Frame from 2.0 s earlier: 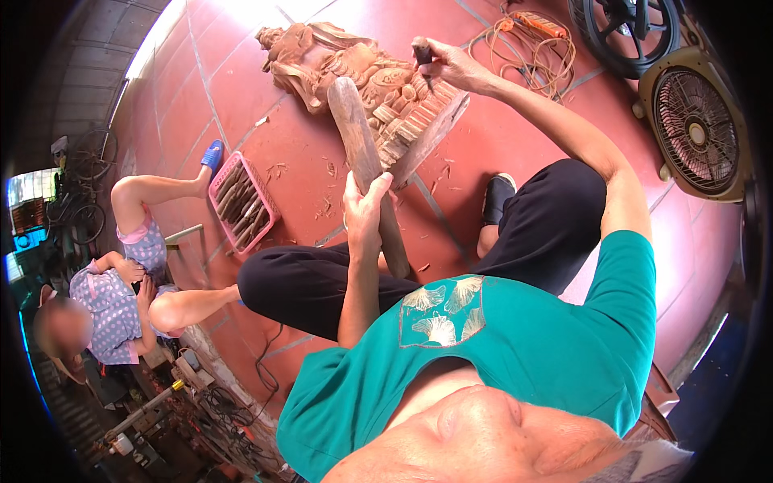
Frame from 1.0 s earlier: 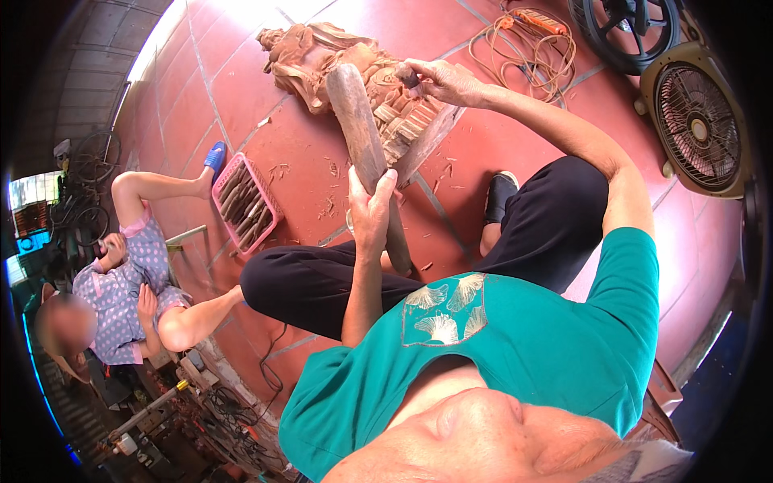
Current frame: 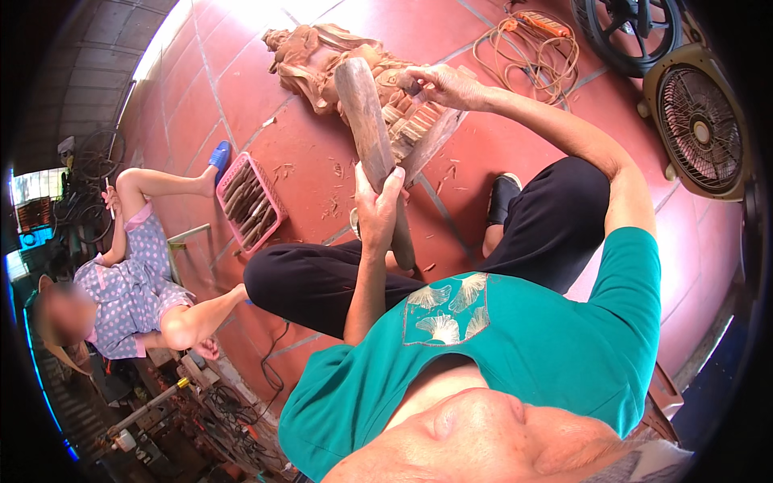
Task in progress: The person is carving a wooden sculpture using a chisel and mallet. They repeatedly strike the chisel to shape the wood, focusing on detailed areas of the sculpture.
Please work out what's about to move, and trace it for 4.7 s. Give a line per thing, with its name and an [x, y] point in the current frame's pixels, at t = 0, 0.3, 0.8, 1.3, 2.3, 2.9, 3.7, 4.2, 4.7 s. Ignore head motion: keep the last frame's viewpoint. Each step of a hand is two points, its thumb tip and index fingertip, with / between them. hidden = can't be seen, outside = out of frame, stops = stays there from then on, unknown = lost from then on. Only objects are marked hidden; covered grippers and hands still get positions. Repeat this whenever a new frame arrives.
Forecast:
flat wooden mallet: [377, 161] [376, 155] [377, 150] [385, 143] [368, 158] [373, 159] [363, 173] [377, 160] [382, 160]
dark carving chisel: [412, 87] [413, 91] [412, 92] [413, 87] [399, 104] [422, 82] [419, 96] [416, 96] [434, 81]
left hand: [398, 169]/[385, 161] [400, 165]/[370, 154] [400, 154]/[372, 148] [405, 152]/[375, 140] [384, 163]/[379, 160] [393, 168]/[384, 163] [392, 170]/[371, 162] [403, 169]/[381, 163] [403, 167]/[394, 163]
right hand: [414, 100]/[398, 81] [410, 106]/[396, 86] [413, 102]/[392, 83] [415, 96]/[398, 85] [411, 102]/[395, 95] [431, 86]/[408, 76] [427, 100]/[401, 90] [428, 99]/[399, 88] [435, 84]/[421, 75]

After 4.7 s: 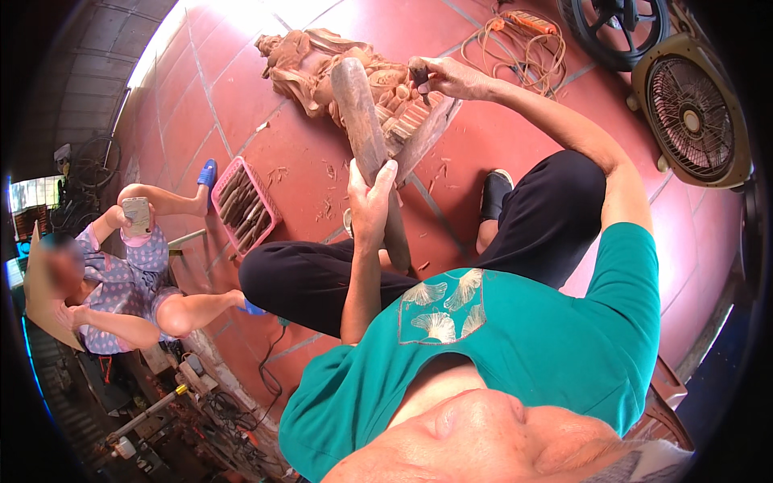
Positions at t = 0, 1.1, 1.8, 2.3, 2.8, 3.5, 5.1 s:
flat wooden mallet: [371, 157] [395, 155] [382, 155] [386, 154] [387, 154] [401, 156] [392, 161]
dark carving chisel: [422, 81] [418, 97] [432, 78] [435, 72] [437, 76] stops
left hand: [391, 163]/[382, 160] [414, 160]/[395, 152] [401, 163]/[385, 156] [406, 164]/[387, 150] [408, 163]/[389, 149] [421, 165]/[396, 151] [411, 169]/[400, 161]
right hand: [422, 84]/[408, 75] [426, 98]/[403, 89] [431, 85]/[421, 74] [433, 78]/[427, 66] [433, 83]/[431, 72] [445, 81]/[435, 70] [434, 84]/[435, 73]

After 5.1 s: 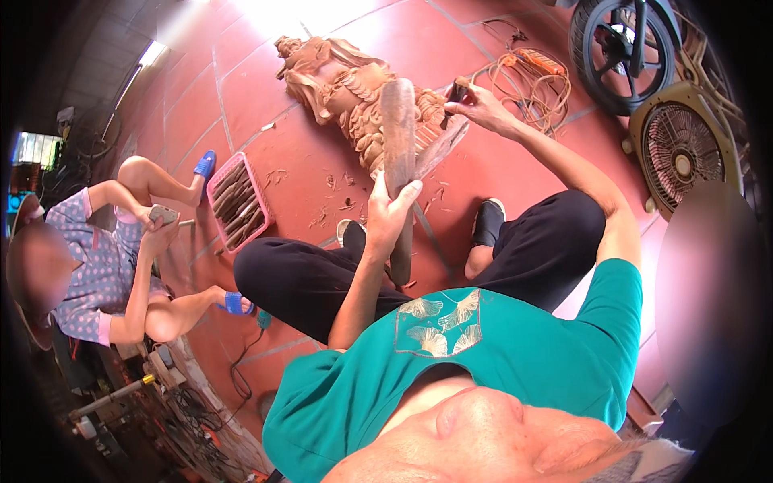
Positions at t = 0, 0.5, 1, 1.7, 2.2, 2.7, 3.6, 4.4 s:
flat wooden mallet: [400, 173] [392, 167] [399, 163] [330, 127] [384, 88] [396, 92] [406, 86] [418, 97]
dark carving chisel: [454, 99] [467, 97] [478, 73] [477, 70] [457, 93] [456, 95] [451, 95] [446, 102]
left hand: [417, 183]/[407, 174] [407, 163]/[400, 157] [416, 158]/[411, 156] [370, 138]/[346, 101] [408, 101]/[394, 63] [415, 110]/[403, 64] [432, 89]/[427, 41] [445, 102]/[445, 58]
right hand: [447, 106]/[449, 95] [452, 98]/[452, 89] [471, 72]/[471, 64] [470, 62]/[474, 57] [452, 90]/[457, 84] [452, 92]/[457, 86] [444, 94]/[453, 85] [442, 94]/[451, 88]

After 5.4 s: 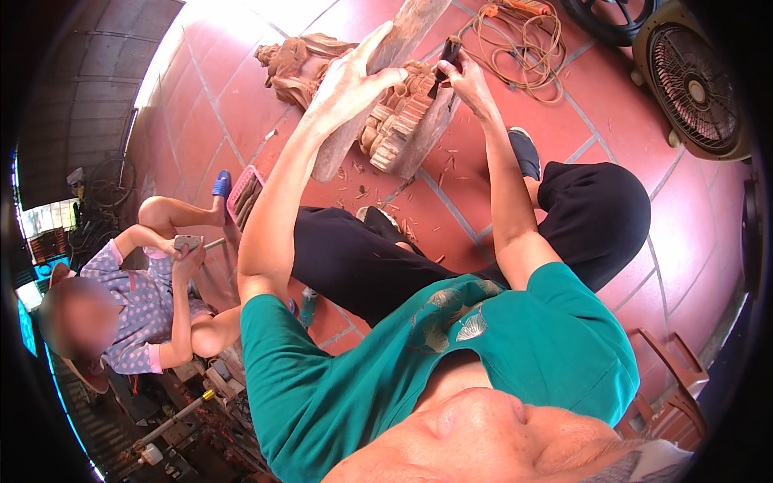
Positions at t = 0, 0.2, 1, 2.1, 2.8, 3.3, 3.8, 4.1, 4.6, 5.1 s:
flat wooden mallet: [370, 75] [371, 74] [364, 65] [374, 76] [364, 80] [363, 80] [379, 77] [377, 74] [357, 74] [349, 81]
dark carving chisel: [446, 63] [449, 61] [432, 61] [437, 62] [451, 52] [430, 62] [427, 63] [425, 63] [431, 59] [441, 50]
left hand: [404, 75]/[385, 24] [405, 75]/[386, 23] [408, 44]/outside [406, 72]/[383, 25] [399, 76]/[377, 27] [398, 73]/[378, 25] [408, 71]/[393, 24] [414, 64]/[396, 19] [392, 66]/[366, 22] [384, 73]/[362, 28]
right hand: [439, 60]/[440, 58] [443, 58]/[442, 54] [423, 60]/[432, 56] [431, 54]/[434, 53] [448, 47]/[446, 46] [423, 58]/[430, 55] [419, 59]/[427, 56] [419, 59]/[426, 55] [424, 57]/[430, 54] [438, 43]/[437, 42]

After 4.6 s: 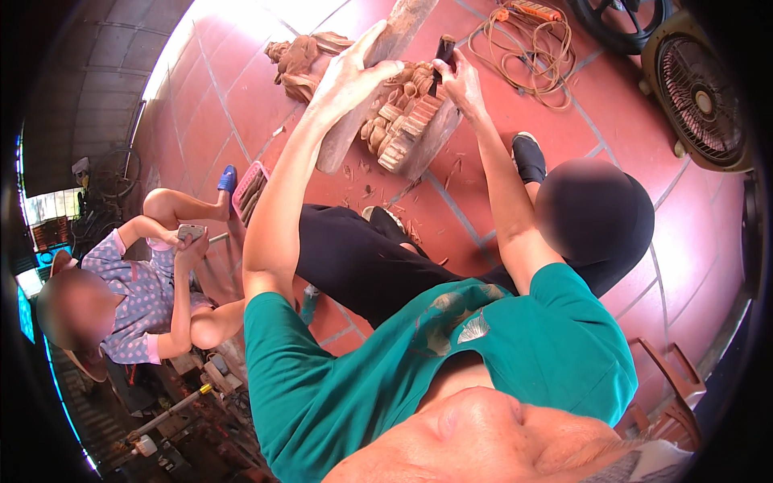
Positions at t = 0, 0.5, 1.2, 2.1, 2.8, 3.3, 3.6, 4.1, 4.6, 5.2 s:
flat wooden mallet: [370, 72] [361, 80] [361, 79] [396, 73] [366, 52] [373, 53] [394, 75] [373, 74] [351, 69] [348, 76]
left hand: [404, 67]/[380, 22] [396, 73]/[375, 28] [403, 68]/[382, 18] [427, 60]/[413, 20] [410, 15]/[388, 7] [409, 28]/[391, 11] [422, 68]/[410, 29] [398, 64]/[380, 26] [378, 57]/[360, 30] [373, 62]/[355, 32]
right hand: [436, 59]/[442, 56] [450, 46]/[449, 44] [431, 57]/[439, 55] [423, 58]/[434, 51] [429, 58]/[438, 52] [428, 58]/[436, 55] [427, 58]/[435, 54] [422, 60]/[432, 55] [435, 51]/[436, 55] [449, 60]/[449, 57]

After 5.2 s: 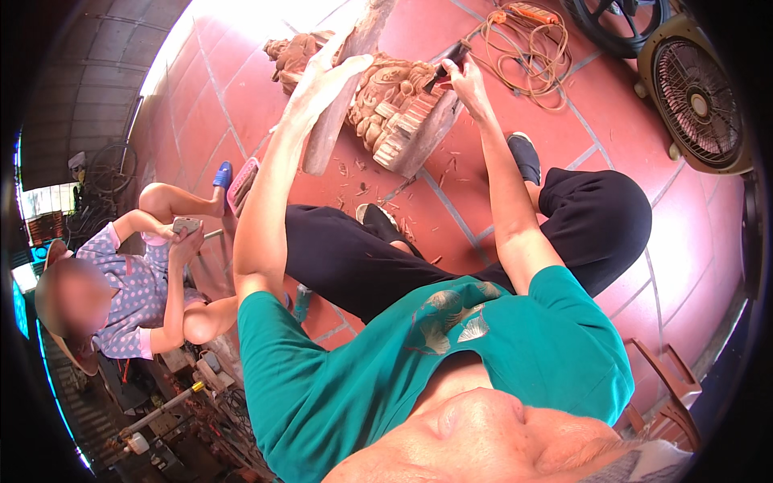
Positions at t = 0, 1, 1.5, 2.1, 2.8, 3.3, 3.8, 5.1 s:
flat wooden mallet: [345, 72] [377, 65] [384, 66] [374, 75] [374, 73] [374, 70] [390, 67] [383, 78]
left hand: [370, 59]/[354, 30] [413, 50]/[397, 5] [419, 55]/[401, 12] [406, 69]/[389, 26] [412, 62]/[401, 20] [415, 56]/[403, 10] [431, 57]/[409, 11] [416, 71]/[401, 24]
right hand: [445, 60]/[445, 57] [427, 64]/[436, 57] [424, 64]/[434, 59] [444, 58]/[446, 59] [447, 62]/[450, 58] stops

